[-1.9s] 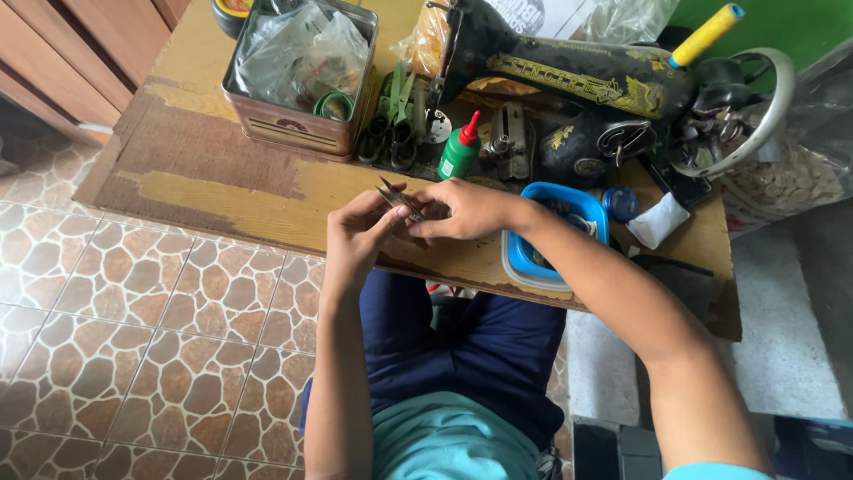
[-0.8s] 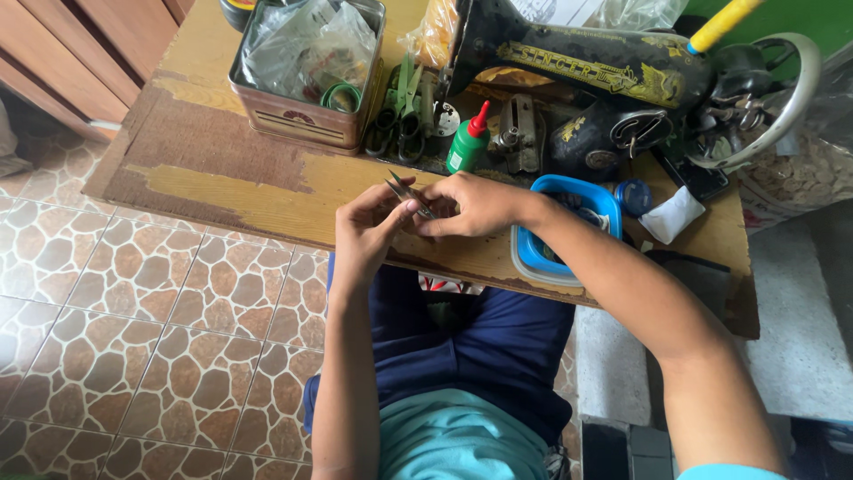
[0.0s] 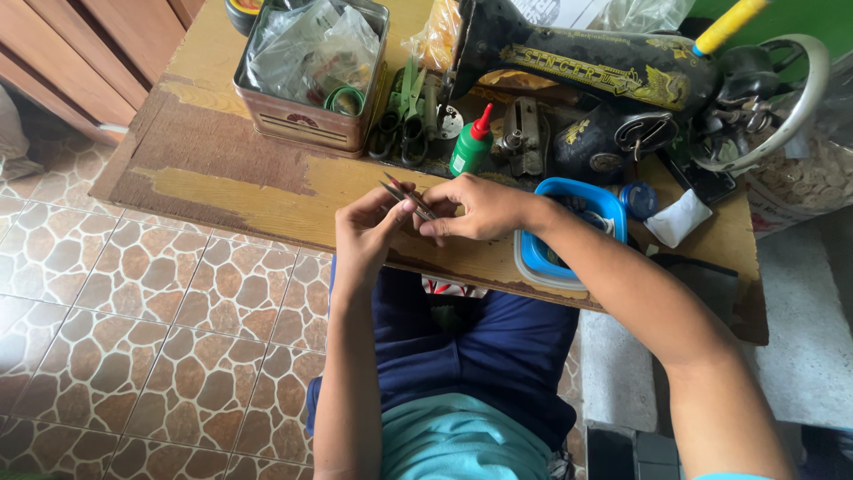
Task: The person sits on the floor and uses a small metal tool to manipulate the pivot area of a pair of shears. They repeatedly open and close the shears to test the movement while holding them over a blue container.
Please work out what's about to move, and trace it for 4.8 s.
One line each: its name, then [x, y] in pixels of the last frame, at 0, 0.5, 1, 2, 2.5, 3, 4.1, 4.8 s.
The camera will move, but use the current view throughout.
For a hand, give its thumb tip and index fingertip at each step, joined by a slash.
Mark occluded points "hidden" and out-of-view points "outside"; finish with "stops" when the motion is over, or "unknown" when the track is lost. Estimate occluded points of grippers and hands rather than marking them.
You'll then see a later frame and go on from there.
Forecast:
right hand: [423, 235]/[423, 230] [425, 232]/[419, 221] [422, 221]/[425, 222] [431, 202]/[403, 205] [419, 201]/[415, 196] [419, 202]/[429, 203] stops

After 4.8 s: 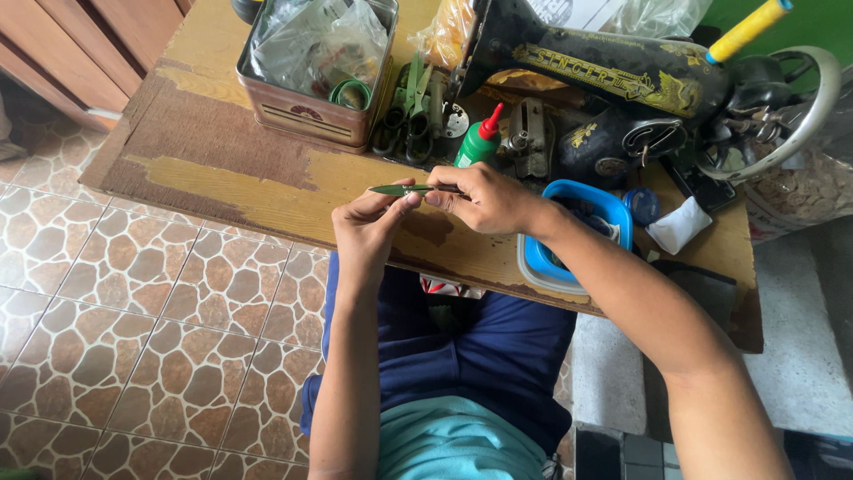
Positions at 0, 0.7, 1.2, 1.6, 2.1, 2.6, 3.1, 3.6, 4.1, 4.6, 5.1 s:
small metal thread snips: [416, 189] [416, 189] [415, 190] [415, 188] [415, 182] [409, 187] [404, 186] [419, 198] [433, 204] stops
left hand: [416, 199]/[413, 189] [416, 200]/[413, 190] [417, 201]/[414, 191] [415, 201]/[413, 192] [405, 191]/[405, 196] [398, 187]/[402, 188] [391, 187]/[399, 192] [410, 196]/[409, 193] [420, 201]/[413, 207] [421, 197]/[418, 200] [420, 196]/[418, 203]
right hand: [428, 200]/[436, 199] [428, 200]/[439, 202] [429, 199]/[435, 202] [427, 202]/[437, 203] [423, 208]/[433, 202] [421, 217]/[438, 204] [420, 203]/[425, 189] [432, 226]/[429, 223] [446, 229]/[440, 214] stops

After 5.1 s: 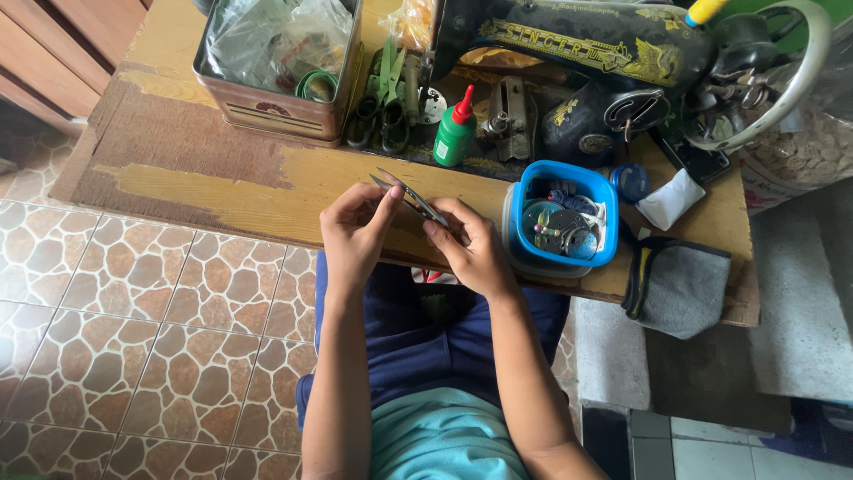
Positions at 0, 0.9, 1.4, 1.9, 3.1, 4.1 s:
left hand: [397, 192]/[396, 198] [401, 193]/[396, 196] [399, 193]/[397, 200] [403, 201]/[395, 212] [402, 205]/[404, 208] [408, 215]/[408, 208]

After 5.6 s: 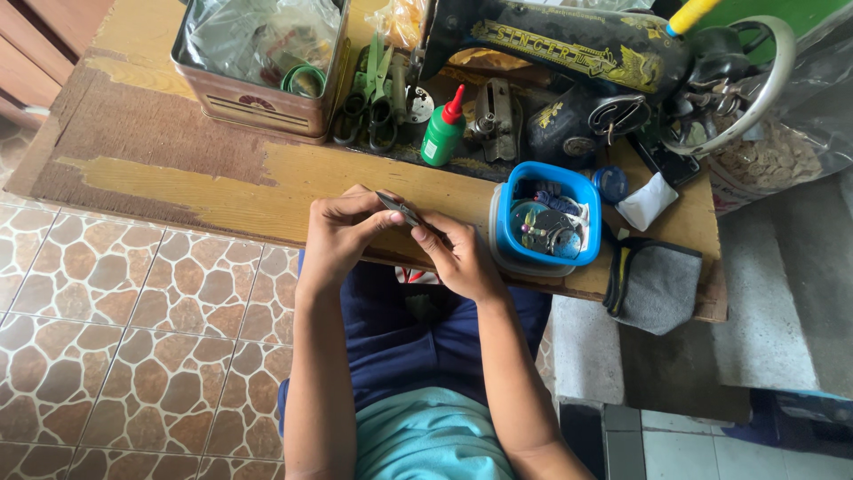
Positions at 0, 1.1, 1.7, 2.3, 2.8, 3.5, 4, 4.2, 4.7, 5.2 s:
small metal thread snips: [407, 215] [407, 216] [406, 214] [408, 213] [408, 213] [410, 211] [412, 200] [405, 195] stops
left hand: [401, 218]/[399, 203] [400, 220]/[399, 203] [400, 219]/[399, 204] [402, 219]/[400, 197] [402, 214]/[400, 204] [402, 212]/[401, 196] [398, 201]/[397, 206] [393, 195]/[396, 198] [411, 216]/[406, 210] [396, 198]/[394, 201]

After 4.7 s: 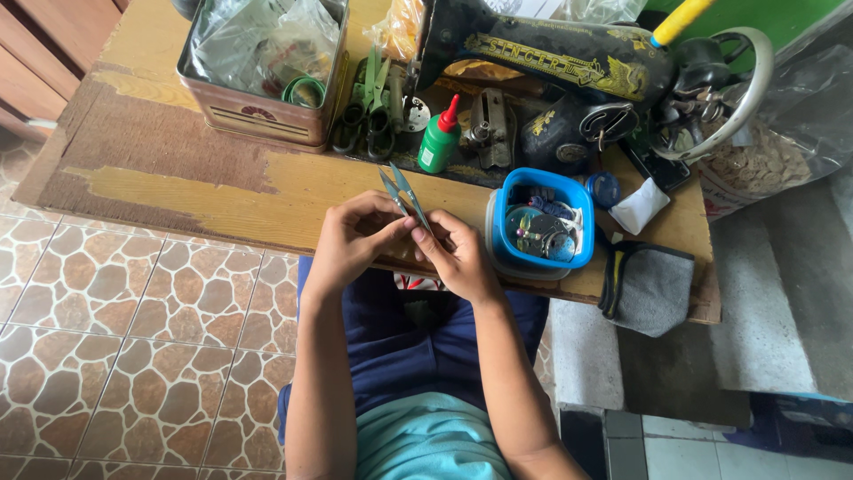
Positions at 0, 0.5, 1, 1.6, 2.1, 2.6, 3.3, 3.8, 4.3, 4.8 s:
small metal thread snips: [407, 200] [403, 204] [404, 203] [393, 195] [387, 192] [392, 189] [393, 186] [394, 189] [388, 190] [386, 193]
left hand: [409, 223]/[404, 217] [395, 206]/[392, 209] [394, 205]/[392, 208] [392, 201]/[386, 205] [387, 197]/[384, 198] [396, 204]/[392, 204] [401, 207]/[398, 209] [407, 209]/[395, 211] [406, 213]/[396, 218] [405, 219]/[393, 223]
right hand: [415, 233]/[408, 228] [413, 236]/[405, 233] [415, 234]/[405, 231] [416, 233]/[408, 224] [412, 236]/[399, 219] [408, 239]/[399, 223] [408, 240]/[402, 225] [412, 235]/[404, 233] [411, 238]/[402, 240] [410, 240]/[405, 245]

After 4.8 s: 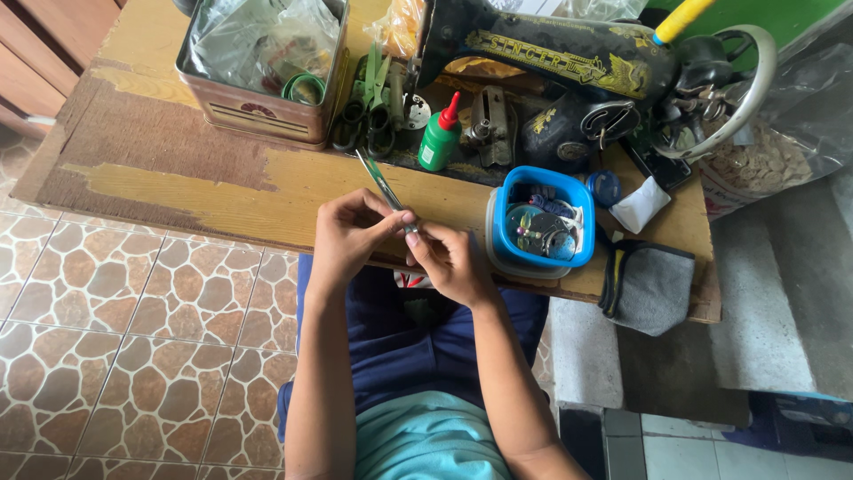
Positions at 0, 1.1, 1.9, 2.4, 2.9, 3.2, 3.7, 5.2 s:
left hand: [406, 216]/[393, 221] [409, 226]/[399, 208] [394, 203]/[400, 212] [403, 209]/[401, 209] [411, 218]/[399, 214] [402, 209]/[396, 216] [388, 193]/[394, 212] [410, 216]/[398, 213]
right hand: [410, 238]/[405, 243] [410, 239]/[410, 252] [407, 239]/[413, 260] [411, 236]/[404, 250] [415, 231]/[403, 244] [413, 231]/[412, 254] [408, 233]/[408, 253] [414, 228]/[405, 242]

